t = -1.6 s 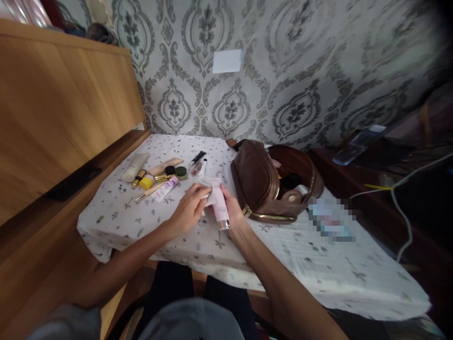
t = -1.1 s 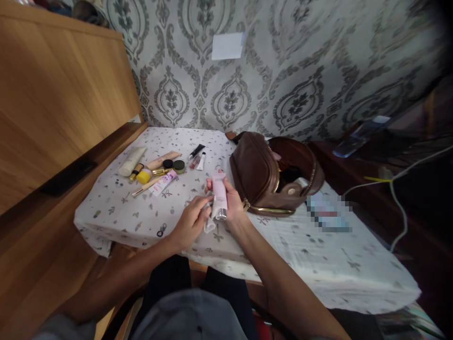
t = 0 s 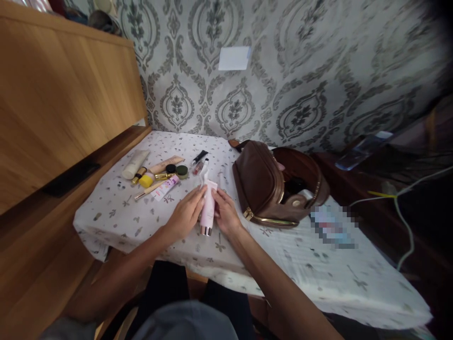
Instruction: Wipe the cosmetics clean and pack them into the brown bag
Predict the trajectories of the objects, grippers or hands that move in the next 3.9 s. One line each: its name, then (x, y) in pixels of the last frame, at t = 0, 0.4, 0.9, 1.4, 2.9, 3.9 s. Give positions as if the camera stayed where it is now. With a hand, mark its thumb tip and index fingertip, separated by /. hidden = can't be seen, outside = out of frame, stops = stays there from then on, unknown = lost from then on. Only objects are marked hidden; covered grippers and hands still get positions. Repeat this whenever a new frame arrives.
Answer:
pale pink tube with silver cap: (208, 208) (213, 201) (205, 195) (207, 198) (193, 197) (432, 147)
white wipe: (204, 179) (207, 190) (183, 211) (209, 183) (181, 201) (269, 198)
left hand: (203, 200)/(210, 187) (205, 223)/(210, 201) (191, 212)/(194, 202) (202, 211)/(211, 191) (188, 201)/(193, 196) (267, 184)/(276, 176)
right hand: (209, 190)/(209, 191) (216, 188)/(217, 189) (211, 187)/(210, 185) (209, 188)/(203, 193) (206, 193)/(208, 185) outside/(446, 156)

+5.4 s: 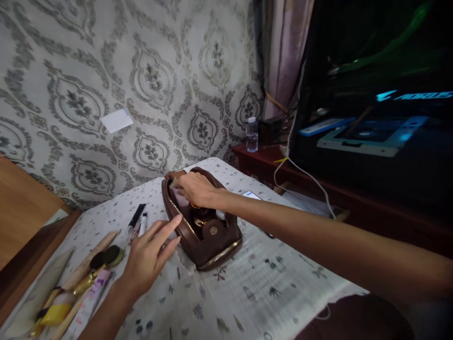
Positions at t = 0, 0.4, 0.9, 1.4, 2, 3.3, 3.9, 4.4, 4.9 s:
white wipe: hidden hidden hidden (162, 274) (164, 289) (27, 283) (98, 272) (110, 284) (112, 279)
white and purple patterned tube with pink cap: (90, 302) (90, 302) (90, 302) (90, 302) (90, 302) (90, 302) (98, 299) (107, 296) (105, 304)
left hand: (176, 237)/(183, 215) (176, 236)/(183, 213) (175, 240)/(182, 217) (159, 276)/(164, 259) (150, 312)/(158, 289) (17, 286)/(22, 291) (105, 289)/(97, 276) (111, 304)/(113, 288) (100, 297)/(111, 292)
right hand: (180, 191)/(181, 194) (178, 188)/(182, 194) (177, 190)/(182, 192) (182, 185)/(185, 188) (157, 172)/(158, 172) (113, 293)/(116, 296) (108, 292)/(115, 291) (90, 306)/(103, 295) (91, 311)/(107, 295)

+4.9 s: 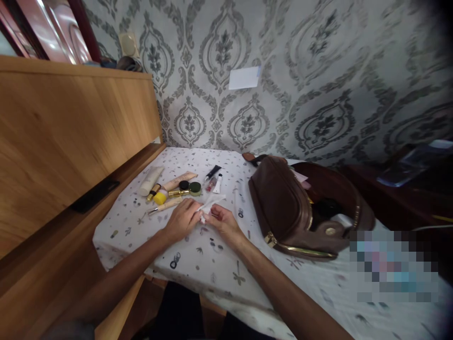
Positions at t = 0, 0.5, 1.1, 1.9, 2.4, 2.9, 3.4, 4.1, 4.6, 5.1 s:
white wipe: (207, 205) (184, 193) (187, 214) (198, 205) (201, 207) (198, 209) (183, 181) (213, 195) (238, 203) (272, 221)
white and purple patterned tube with pink cap: (203, 216) (201, 204) (197, 202) (208, 210) (211, 206) (211, 208) (200, 201) (224, 196) (244, 202) (307, 228)
left hand: (200, 210)/(202, 211) (186, 193)/(186, 198) (194, 198)/(193, 203) (201, 207)/(201, 211) (201, 210)/(205, 209) (203, 209)/(204, 203) (186, 180)/(184, 181) (223, 198)/(217, 189) (249, 209)/(238, 195) (293, 226)/(282, 223)
right hand: (203, 214)/(204, 212) (212, 207)/(214, 205) (202, 217)/(203, 208) (209, 214)/(208, 210) (212, 207)/(213, 207) (223, 197)/(224, 209) (215, 204)/(216, 209) (210, 211)/(214, 202) (232, 224)/(237, 212) (343, 230)/(320, 243)

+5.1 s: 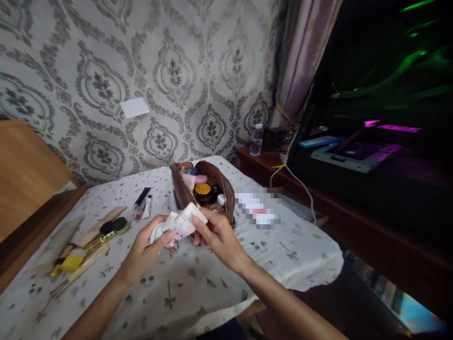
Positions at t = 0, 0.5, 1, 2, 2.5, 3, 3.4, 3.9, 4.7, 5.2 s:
white wipe: (163, 230) (138, 236) (143, 198) (140, 249) (125, 240) (110, 235) (139, 251) (135, 268) (194, 173) (187, 173)
white and purple patterned tube with pink cap: (185, 223) (151, 247) stops
black tube: (142, 196) (142, 196) (148, 193) (150, 230) (131, 265) (123, 268) (131, 238) (147, 248) (230, 179) (210, 173)
left hand: (175, 227)/(176, 226) (140, 235)/(142, 234) (144, 201)/(141, 199) (142, 251)/(138, 253) (129, 238)/(131, 230) (107, 230)/(114, 234) (131, 246)/(140, 240) (138, 258)/(149, 242) (184, 174)/(196, 170) (184, 177)/(185, 180)
right hand: (191, 217)/(192, 231) (161, 247)/(160, 234) (160, 244)/(161, 233) (141, 229)/(143, 229) (121, 260)/(129, 257) (114, 273)/(116, 284) (123, 255)/(126, 272) (136, 240)/(144, 247) (244, 165)/(245, 177) (217, 157)/(219, 170)

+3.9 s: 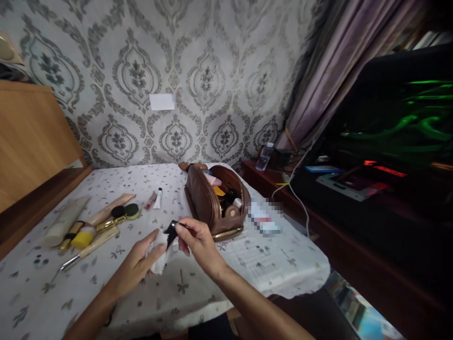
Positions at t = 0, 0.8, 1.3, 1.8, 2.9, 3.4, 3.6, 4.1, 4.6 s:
white wipe: (159, 251) (219, 175) (210, 173) (208, 174) (210, 173) (215, 176) stops
black tube: (170, 235) (264, 185) (244, 176) (230, 177) hidden hidden hidden hidden hidden
left hand: (167, 242)/(168, 231) (211, 173)/(220, 172) (208, 176)/(206, 179) (207, 175)/(205, 178) (209, 174)/(207, 177) (214, 174)/(218, 177) (217, 175)/(221, 177) (214, 177)/(218, 180) (212, 177)/(216, 180)
right hand: (176, 224)/(174, 233) (288, 176)/(281, 186) (254, 165)/(249, 176) (233, 166)/(234, 177) (217, 181)/(214, 185) (236, 175)/(234, 180) (234, 189)/(232, 189) (236, 196)/(228, 191) (239, 195)/(230, 191)

